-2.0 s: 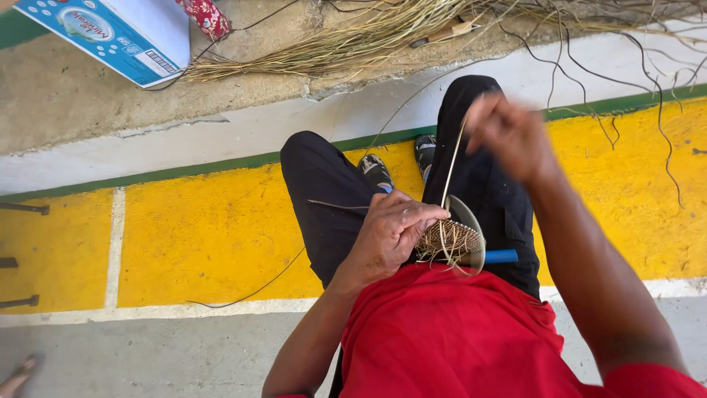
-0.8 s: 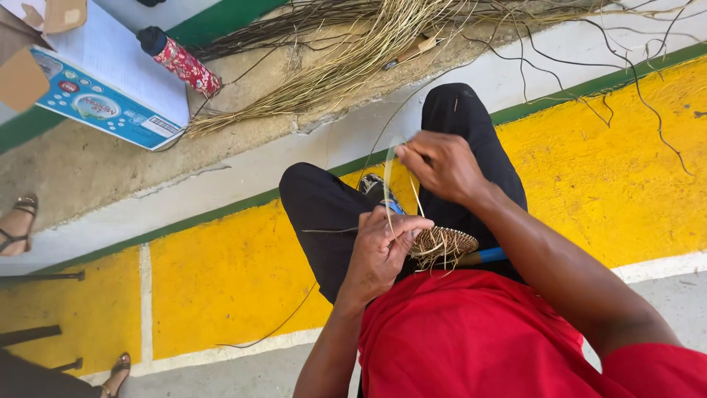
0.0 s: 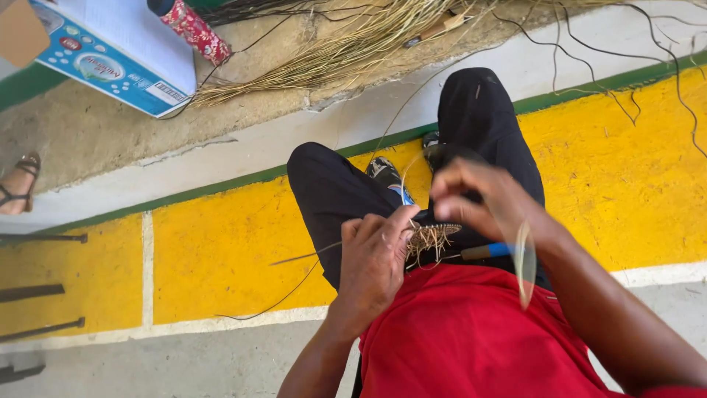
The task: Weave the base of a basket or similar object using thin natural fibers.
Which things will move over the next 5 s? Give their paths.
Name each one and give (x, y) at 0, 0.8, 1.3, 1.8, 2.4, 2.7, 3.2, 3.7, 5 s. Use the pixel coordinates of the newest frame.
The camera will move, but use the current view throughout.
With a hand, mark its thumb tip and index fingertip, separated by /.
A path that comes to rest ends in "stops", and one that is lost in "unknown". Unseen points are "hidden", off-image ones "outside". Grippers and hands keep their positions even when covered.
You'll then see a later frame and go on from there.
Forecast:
round woven basket base: (425, 234) (398, 262) (399, 262) (391, 265) (401, 261) (402, 257) (415, 256) (431, 241) (427, 223)
pale weaving fiber strand: (523, 249) (489, 193) (491, 208) (500, 254) (494, 282) (482, 279) (492, 230) (434, 189) (463, 103)
left hand: (409, 233)/(416, 204) (370, 256)/(370, 247) (377, 252)/(375, 242) (388, 282)/(367, 276) (393, 290)/(380, 278) (416, 282)/(393, 276) (405, 252)/(407, 244) (417, 226)/(423, 217) (417, 200)/(441, 189)
right hand: (437, 202)/(436, 191) (439, 255)/(415, 247) (446, 268)/(414, 253) (446, 283)/(419, 274) (445, 286)/(436, 259) (442, 285)/(432, 266) (437, 248)/(429, 236) (453, 193)/(453, 208) (480, 174)/(490, 167)

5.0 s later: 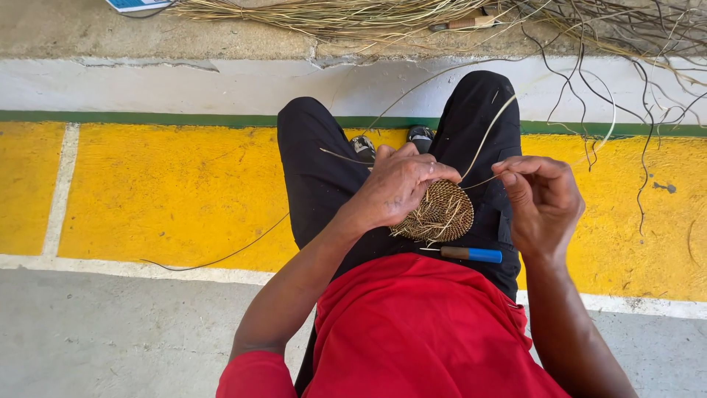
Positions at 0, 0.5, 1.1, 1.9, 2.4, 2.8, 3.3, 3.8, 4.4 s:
round woven basket base: (433, 211) (431, 212) (445, 219) (447, 212) (437, 215) (437, 214) (445, 220) (431, 205) (433, 208)
pale weaving fiber strand: (514, 99) (493, 243) (475, 289) (491, 145) (466, 166) (514, 257) (502, 170) (509, 190) (518, 212)
left hand: (429, 186)/(458, 181) (436, 190)/(458, 178) (438, 198)/(461, 194) (452, 186)/(469, 186) (441, 189)/(460, 188) (436, 187)/(457, 187) (445, 187)/(455, 175) (432, 172)/(447, 172) (427, 191)/(451, 174)
right hand: (505, 175)/(518, 170) (450, 198)/(453, 189) (452, 191)/(444, 180) (522, 110)/(517, 112) (473, 162)/(467, 157) (469, 170)/(462, 164) (568, 103)/(547, 113) unknown

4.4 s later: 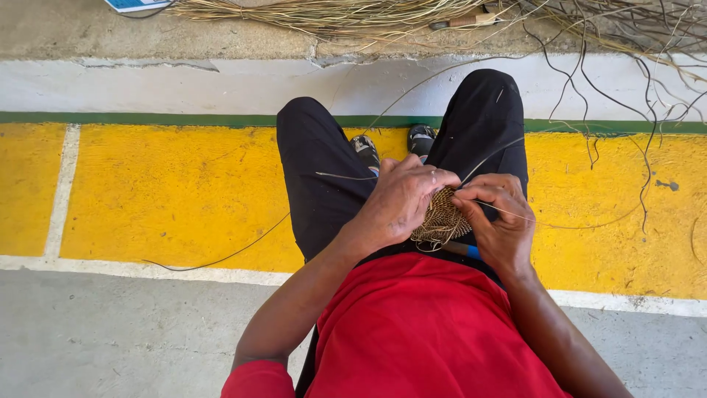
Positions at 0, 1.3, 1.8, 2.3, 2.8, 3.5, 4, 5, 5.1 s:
round woven basket base: (437, 214) (444, 222) (449, 219) (461, 225) (457, 218) (463, 220) (445, 215) stops
pale weaving fiber strand: (525, 219) (440, 346) (461, 156) (471, 142) (490, 139) (448, 50) (503, 144) (557, 121) (547, 136)
left hand: (431, 197)/(457, 180) (433, 205)/(459, 198) (438, 193)/(459, 189) (458, 200)/(472, 198) (451, 193)/(465, 191) (451, 197)/(469, 197) (444, 180)/(456, 179) stops
right hand: (454, 202)/(461, 194) (447, 199)/(437, 196) (483, 127)/(472, 129) (496, 93)/(494, 115) (478, 175)/(481, 171) outside/(470, 12) (575, 66)/(580, 61) (480, 192)/(486, 186) (472, 195)/(477, 189)

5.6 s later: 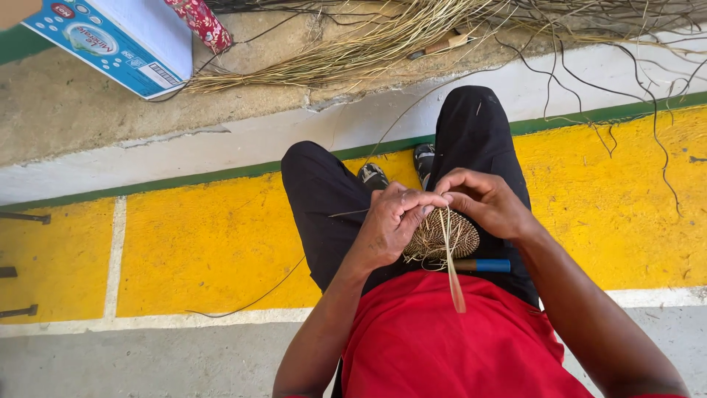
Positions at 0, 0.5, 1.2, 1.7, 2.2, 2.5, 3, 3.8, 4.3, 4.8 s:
round woven basket base: (439, 234) (434, 227) (438, 233) (443, 229) (435, 231) (435, 229) (435, 225) (429, 229) (421, 224) (416, 211)
blue-handled awl: (477, 265) (477, 265) (477, 265) (477, 265) (477, 265) (477, 265) (477, 265) (477, 265) (477, 265) (469, 246)
pale weaving fiber strand: (455, 282) (435, 192) (525, 217) (376, 133) (487, 161) (444, 117) (523, 117) (543, 167) (477, 117) (514, 115)
left hand: (435, 204)/(445, 199) (428, 198)/(437, 193) (431, 204)/(445, 201) (437, 200)/(449, 200) (428, 194)/(439, 192) (427, 197)/(439, 193) (421, 199)/(437, 190) (419, 205)/(435, 192) (417, 201)/(411, 195) (415, 207)/(406, 198)
right hand: (448, 195)/(440, 189) (451, 178)/(439, 165) (455, 186)/(446, 182) (411, 112)/(404, 121) (693, 4)/(671, 16) (470, 199)/(479, 179) (455, 197)/(459, 189) (439, 210)/(442, 202) (466, 261)/(470, 233) (462, 252)/(457, 225)

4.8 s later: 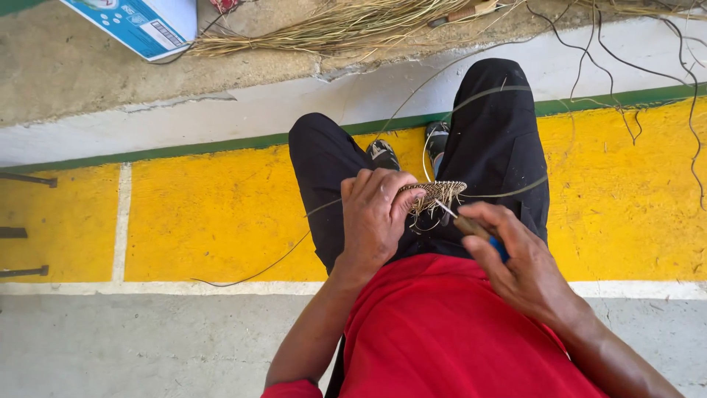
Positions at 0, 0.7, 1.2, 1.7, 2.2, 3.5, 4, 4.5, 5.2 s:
round woven basket base: (424, 193) (431, 190) (410, 189) (423, 192) (430, 192) (430, 187) stops
blue-handled awl: (476, 232) (465, 225) (461, 203) (466, 217) (467, 219) (451, 210) (458, 214) stops
pale weaving fiber strand: (541, 94) (544, 112) (543, 97) (552, 110) (556, 115) (541, 98) (545, 90) (539, 84) (541, 82)
left hand: (424, 190)/(415, 179) (429, 204)/(426, 190) (401, 225)/(387, 215) (432, 189)/(424, 176) (434, 193)/(430, 183) (431, 193)/(426, 180) stops
right hand: (470, 238)/(466, 210) (452, 231)/(447, 200) (461, 210)/(450, 186) (467, 218)/(451, 192) (455, 223)/(452, 193) (449, 214)/(439, 190) (447, 218)/(440, 185) stops

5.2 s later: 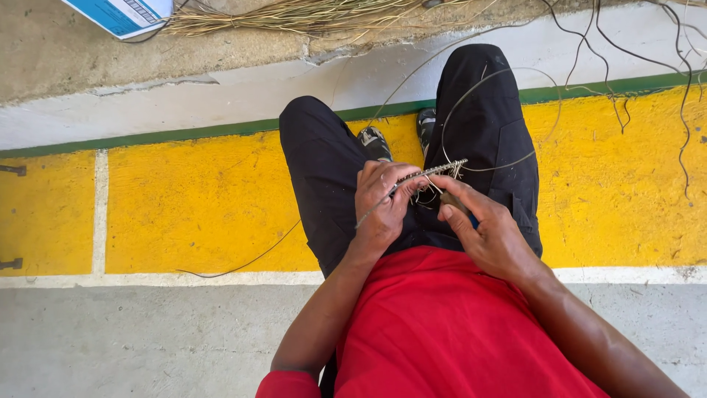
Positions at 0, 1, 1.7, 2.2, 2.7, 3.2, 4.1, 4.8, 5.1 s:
pale weaving fiber strand: (541, 72) (543, 87) (542, 85) (529, 82) (530, 86) (528, 79) (528, 83) (523, 83) (518, 84)
left hand: (425, 181)/(419, 171) (423, 186)/(420, 172) (421, 189)/(419, 174) (426, 189)/(422, 171) (426, 192)/(422, 175) (425, 191)/(420, 173) (424, 197)/(422, 176) stops

